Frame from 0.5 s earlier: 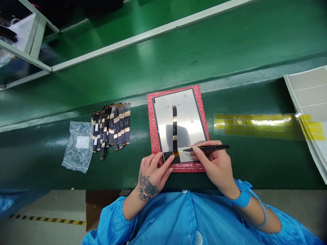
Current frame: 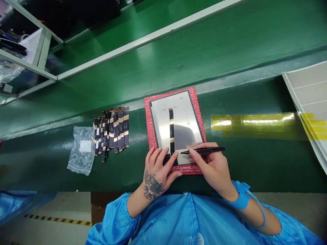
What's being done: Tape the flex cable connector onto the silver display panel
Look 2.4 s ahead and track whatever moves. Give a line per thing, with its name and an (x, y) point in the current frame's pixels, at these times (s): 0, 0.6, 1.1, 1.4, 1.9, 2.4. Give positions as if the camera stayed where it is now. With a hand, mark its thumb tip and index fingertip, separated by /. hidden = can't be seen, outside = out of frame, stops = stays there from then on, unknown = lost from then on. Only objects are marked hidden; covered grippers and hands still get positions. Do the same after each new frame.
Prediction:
black tweezers: (203, 150) (203, 150) (204, 151) (205, 151) (204, 151) (211, 151)
silver display panel with flex cable: (176, 128) (174, 133) (172, 135) stops
pink bubble wrap sleeve: (176, 131) (174, 135) (171, 137) stops
left hand: (181, 171)/(177, 153) (178, 170)/(178, 159) (176, 172)/(179, 164) (171, 174)/(176, 166) (171, 178)/(170, 162) (163, 181)/(166, 169)
right hand: (191, 150)/(194, 149) (190, 150)/(195, 148) (191, 151)/(196, 149) (191, 151)/(197, 149) (191, 151)/(196, 149) (199, 148)/(204, 146)

